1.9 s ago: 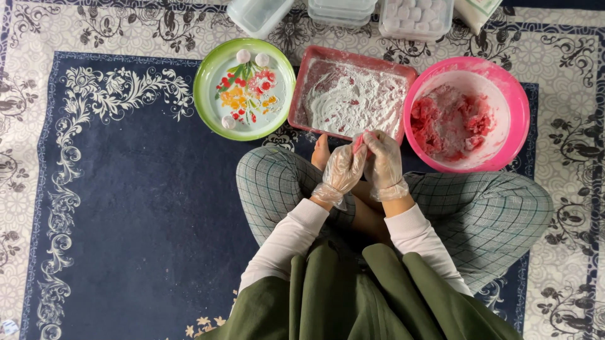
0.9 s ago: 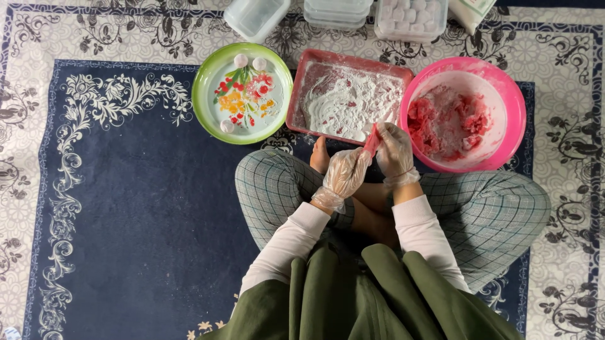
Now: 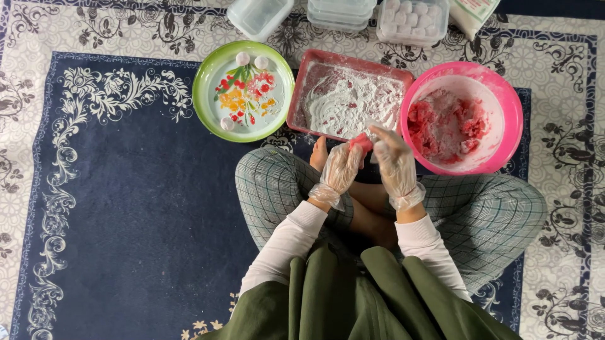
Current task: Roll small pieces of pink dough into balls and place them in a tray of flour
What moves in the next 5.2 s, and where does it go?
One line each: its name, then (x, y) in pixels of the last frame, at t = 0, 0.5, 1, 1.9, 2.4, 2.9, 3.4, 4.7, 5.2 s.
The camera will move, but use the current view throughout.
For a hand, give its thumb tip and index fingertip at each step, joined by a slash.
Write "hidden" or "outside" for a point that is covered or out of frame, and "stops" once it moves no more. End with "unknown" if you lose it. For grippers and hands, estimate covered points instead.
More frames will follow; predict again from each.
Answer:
small piece of pink dough: (362, 143) (361, 147) (362, 148) (375, 146) (375, 146) (357, 143) (366, 144) (360, 148) (377, 148)
left hand: (357, 144)/(361, 164) (350, 147)/(347, 160) (358, 150)/(348, 164) (374, 155)/(364, 171) (372, 154)/(365, 171) (359, 156)/(361, 161) (363, 145)/(368, 155) (366, 152)/(365, 163) (373, 153)/(364, 168)
right hand: (376, 141)/(365, 124) (354, 148)/(352, 144) (358, 143)/(361, 153) (382, 128)/(380, 146) (380, 144)/(377, 142) (367, 149)/(362, 135) (361, 146)/(364, 136) (365, 138)/(364, 155) (389, 129)/(383, 148)

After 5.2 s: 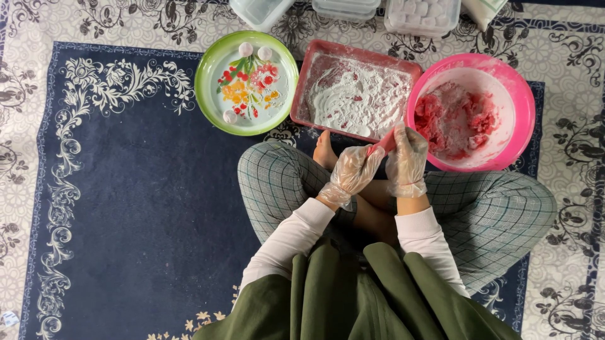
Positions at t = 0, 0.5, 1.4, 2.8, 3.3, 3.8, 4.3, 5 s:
small piece of pink dough: (383, 144) (391, 143) (360, 138) (372, 145) (377, 144) (390, 145) (380, 140) (373, 140)
left hand: (379, 149)/(370, 165) (380, 148)/(372, 168) (356, 140)/(355, 150) (370, 153)/(372, 156) (380, 152)/(372, 166) (386, 154)/(378, 169) (382, 143)/(385, 167) (376, 141)/(378, 147)
right hand: (396, 124)/(389, 144) (401, 136)/(407, 122) (385, 147)/(362, 133) (378, 134)/(379, 152) (384, 122)/(377, 136) (396, 134)/(396, 122) (384, 136)/(379, 140) (368, 141)/(365, 130)

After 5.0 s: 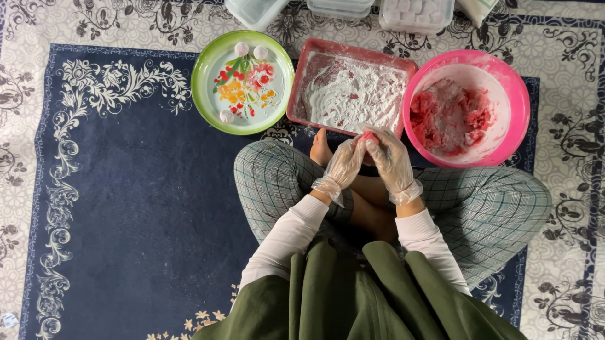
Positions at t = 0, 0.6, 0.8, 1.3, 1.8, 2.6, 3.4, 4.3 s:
left hand: (372, 138)/(374, 145) (358, 144)/(360, 146) (368, 144)/(368, 155) (374, 149)/(370, 166) (363, 140)/(378, 155) (373, 145)/(376, 158) (364, 146)/(366, 149) (374, 152)/(372, 164)
right hand: (364, 138)/(361, 127) (359, 135)/(366, 148) (362, 126)/(361, 141) (380, 119)/(379, 138) (382, 121)/(380, 124) (364, 145)/(362, 125) (359, 143)/(358, 137) (384, 122)/(378, 136)

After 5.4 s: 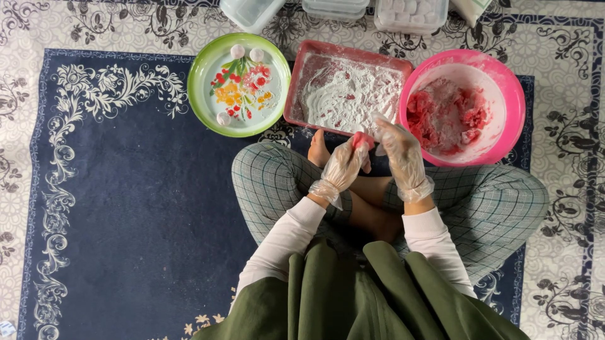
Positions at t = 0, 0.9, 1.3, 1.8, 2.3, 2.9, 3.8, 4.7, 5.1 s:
small piece of pink dough: (362, 141) (367, 142) (375, 141) (369, 144) (374, 151) (374, 146) (375, 138) (369, 148) (373, 147)
left hand: (367, 143)/(367, 158) (368, 151)/(366, 163) (343, 140)/(342, 151) (371, 149)/(379, 160) (369, 143)/(381, 164) (371, 154)/(381, 150) (374, 144)/(374, 162) (381, 154)/(378, 159) (376, 166)/(376, 171)
right hand: (384, 137)/(371, 118) (372, 128)/(371, 135) (382, 121)/(378, 132) (389, 134)/(370, 132) (379, 151)/(373, 132) (366, 147)/(366, 152) (381, 122)/(380, 135) (378, 148)/(368, 122) (367, 147)/(362, 142)

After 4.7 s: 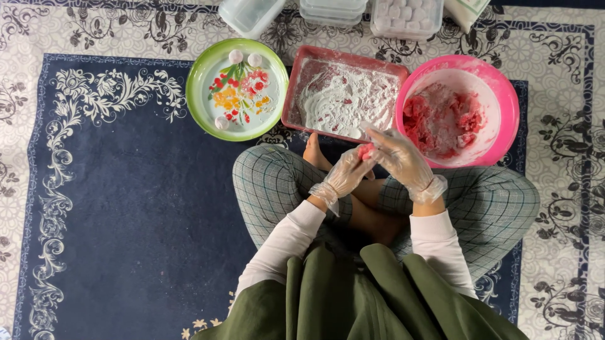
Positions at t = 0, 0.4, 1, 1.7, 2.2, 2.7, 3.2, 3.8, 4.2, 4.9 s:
small piece of pink dough: (366, 151) (369, 150) (366, 157) (362, 156) (367, 148) (364, 148) (363, 147) (361, 144) (353, 146) (339, 152)
left hand: (378, 157)/(374, 162) (372, 169)/(373, 175) (373, 164)/(369, 162) (358, 151)/(368, 151) (349, 145)/(358, 144) (359, 153)/(364, 159) (350, 150)/(364, 155) (370, 147)/(368, 133) (366, 149)/(364, 138) (328, 137)/(329, 145)
right hand: (374, 152)/(365, 126) (363, 150)/(358, 145) (371, 145)/(363, 150) (354, 162)/(360, 156) (359, 153)/(366, 143) (357, 152)/(360, 137) (354, 152)/(362, 148) (365, 150)/(368, 135) (397, 143)/(392, 131) (390, 145)/(386, 136)

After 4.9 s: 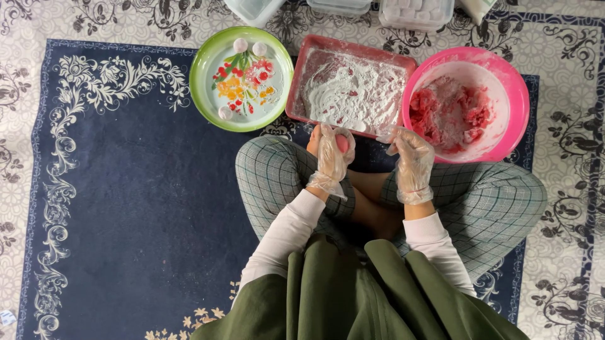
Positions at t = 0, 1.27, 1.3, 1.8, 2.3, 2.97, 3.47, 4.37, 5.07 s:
small piece of pink dough: (342, 144) (359, 151) (358, 151) (344, 157) hidden hidden hidden hidden hidden
left hand: (331, 128)/(333, 136) (332, 124)/(352, 117) (337, 125)/(360, 120) (327, 119)/(329, 118) (330, 130)/(324, 126) (331, 125)/(327, 126) (332, 127)/(333, 126) (331, 169)/(326, 139) (323, 147)/(329, 126)
right hand: (395, 136)/(391, 128) (369, 122)/(364, 91) (365, 124)/(359, 91) (364, 140)/(345, 102) (334, 146)/(327, 107) (339, 129)/(345, 87) (353, 133)/(362, 98) (322, 159)/(327, 118) (331, 134)/(340, 101)

